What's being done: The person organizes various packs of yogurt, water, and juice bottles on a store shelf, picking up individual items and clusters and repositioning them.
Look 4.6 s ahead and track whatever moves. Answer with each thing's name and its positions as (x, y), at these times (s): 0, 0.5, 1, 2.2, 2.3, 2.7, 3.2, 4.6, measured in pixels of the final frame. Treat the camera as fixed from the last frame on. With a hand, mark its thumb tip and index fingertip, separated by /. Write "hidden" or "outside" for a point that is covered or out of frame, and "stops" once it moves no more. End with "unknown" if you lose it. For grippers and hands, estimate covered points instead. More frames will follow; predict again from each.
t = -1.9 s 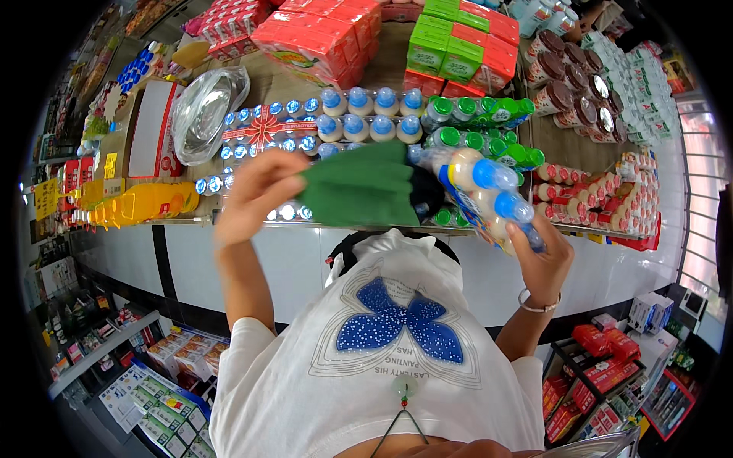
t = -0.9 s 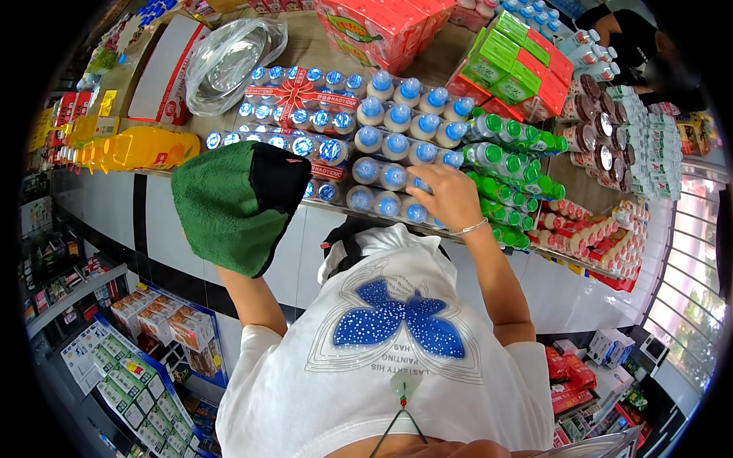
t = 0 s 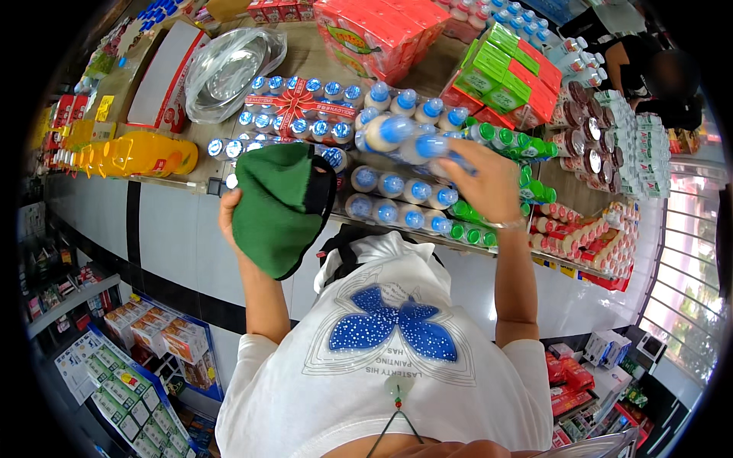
green and black cleaning cloth: (283, 206) (421, 166) (421, 167) (254, 167) (264, 166) (214, 199) (220, 212) (310, 197)
four-pack of blue-capped milk drink bottles: (415, 141) (534, 241) (525, 268) (495, 198) (486, 188) (429, 147) (403, 156) (403, 158)
left hand: (232, 195)/(255, 162) (398, 161)/(405, 147) (406, 173)/(401, 162) (208, 163)/(233, 127) (197, 170)/(220, 132) (165, 187)/(182, 142) (174, 191)/(195, 153) (316, 171)/(319, 159)
right hand: (446, 165)/(451, 143) (541, 276)/(546, 270) (526, 298)/(534, 292) (514, 229)/(524, 215) (508, 214)/(519, 197) (459, 166)/(465, 145) (409, 161)/(410, 146) (434, 148)/(441, 127)

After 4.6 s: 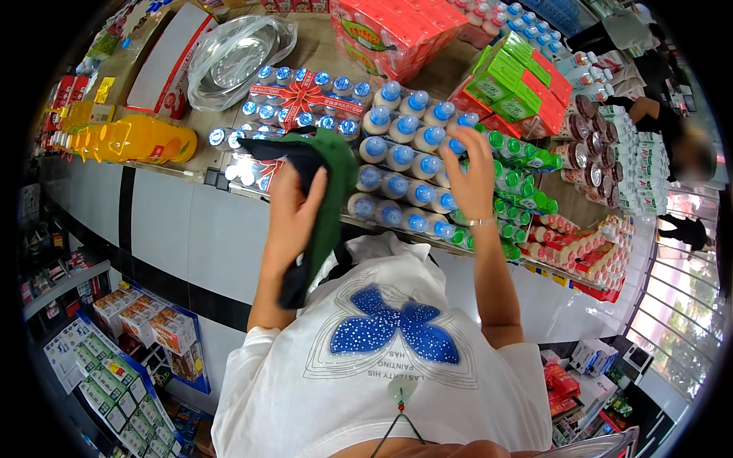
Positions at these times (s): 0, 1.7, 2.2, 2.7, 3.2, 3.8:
green and black cleaning cloth: (318, 195) (215, 226) (238, 210) (495, 163) (407, 137) (411, 90)
left hand: (327, 168)/(331, 156) (244, 202)/(225, 175) (287, 206)/(280, 175) (400, 219)/(398, 172) (405, 222)/(402, 175) (406, 222)/(403, 174)
right hand: (442, 153)/(452, 133) (464, 214)/(460, 207) (401, 229)/(403, 205) (451, 152)/(468, 118) (414, 142)/(419, 112) (419, 107)/(428, 78)

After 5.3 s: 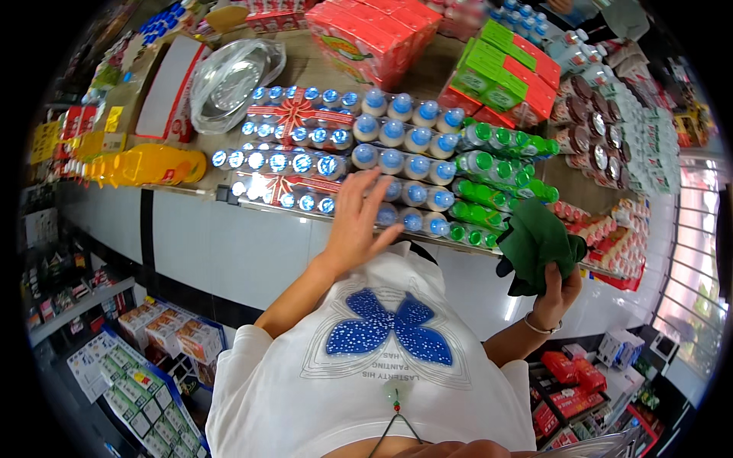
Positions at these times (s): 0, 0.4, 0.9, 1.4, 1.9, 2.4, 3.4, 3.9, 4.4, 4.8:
green and black cleaning cloth: (538, 244) (358, 219) (268, 246) (222, 215) (234, 208) (224, 237) (223, 234) (239, 217) stops
strip of small yogurt bottles with blue foil lids: (279, 161) (279, 161) (279, 161) (275, 163) (278, 165) (203, 188) (213, 153) stops
yogurt multipack with red ribbon print: (282, 191) (282, 191) (282, 191) (282, 191) (282, 191) (282, 191) (282, 191) (274, 176) stops
left hand: (397, 230)/(388, 179) (317, 241)/(348, 215) (233, 247)/(249, 224) (200, 211)/(218, 197) (216, 199)/(235, 191) (209, 232)/(220, 221) (208, 234)/(218, 225) (225, 210)/(240, 206) (222, 202)/(237, 200) (224, 202)/(238, 200)
right hand: (547, 262)/(551, 240) (430, 237)/(417, 215) (382, 210)/(375, 199) (305, 189)/(304, 150) (302, 185)/(295, 146) (226, 176)/(201, 164) (236, 137)/(226, 124) (306, 199)/(311, 160) (294, 195)/(309, 147) (296, 175)/(305, 149)

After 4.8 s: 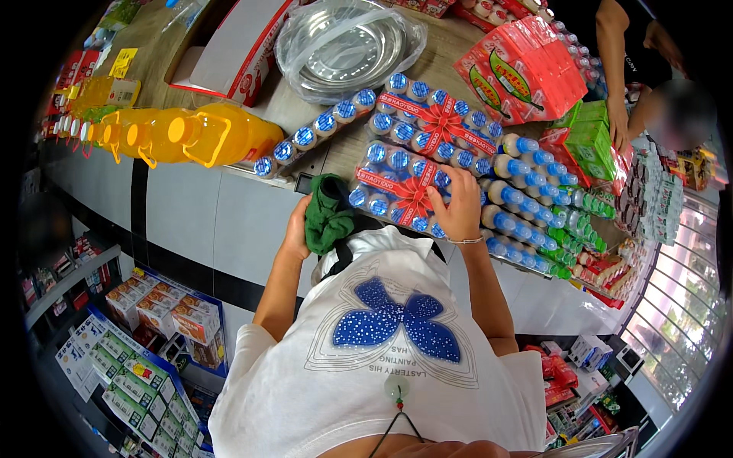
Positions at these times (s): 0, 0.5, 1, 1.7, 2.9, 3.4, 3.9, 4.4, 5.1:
green and black cleaning cloth: (328, 213) (322, 173) (347, 143) (335, 159) (542, 131) (419, 122) (350, 206) (346, 204) (376, 185)
yogurt multipack with red ribbon print: (408, 189) (410, 190) (416, 196) (405, 197) (539, 214) (556, 220) stops
yogurt multipack with red ribbon print: (436, 125) (436, 125) (436, 125) (436, 125) (436, 125) (436, 125) (434, 122) (427, 120) (433, 105)
left hand: (310, 194)/(328, 194) (309, 174)/(318, 162) (365, 155)/(351, 136) (345, 213)/(339, 164) (554, 143)/(536, 124) (387, 96)/(407, 90) (325, 189)/(343, 186) (329, 189)/(343, 185) (370, 173)/(382, 166)
right hand: (429, 190)/(445, 166) (430, 206)/(440, 182) (432, 225)/(438, 199) (437, 239)/(450, 182) (563, 249)/(567, 225) (582, 254)/(597, 241) (415, 160)/(422, 91) (420, 152)/(419, 89) (443, 109)/(477, 55)

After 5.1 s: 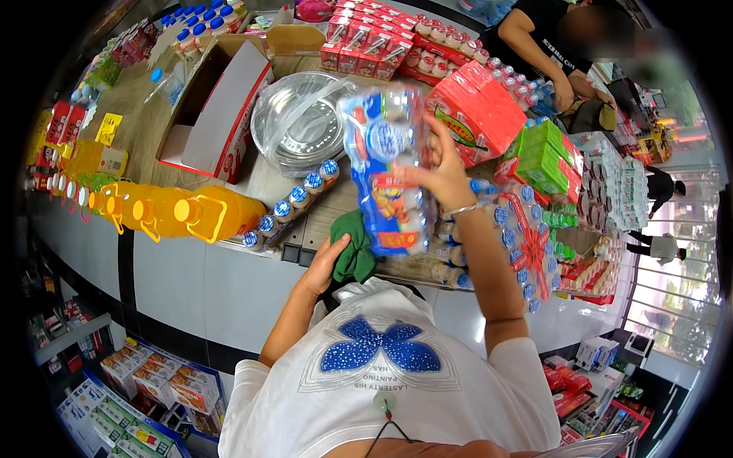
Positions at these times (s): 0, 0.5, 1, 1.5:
green and black cleaning cloth: (353, 246) (341, 269) (342, 210) (414, 195)
yogurt multipack with red ribbon print: (389, 169) (491, 98) stops
left hand: (346, 236)/(355, 228) (334, 263)/(338, 250) (372, 236)/(346, 209) (416, 219)/(433, 204)
right hand: (398, 173)/(421, 117) (480, 91)/(495, 48) (501, 181)/(497, 144) (495, 293)/(484, 281)

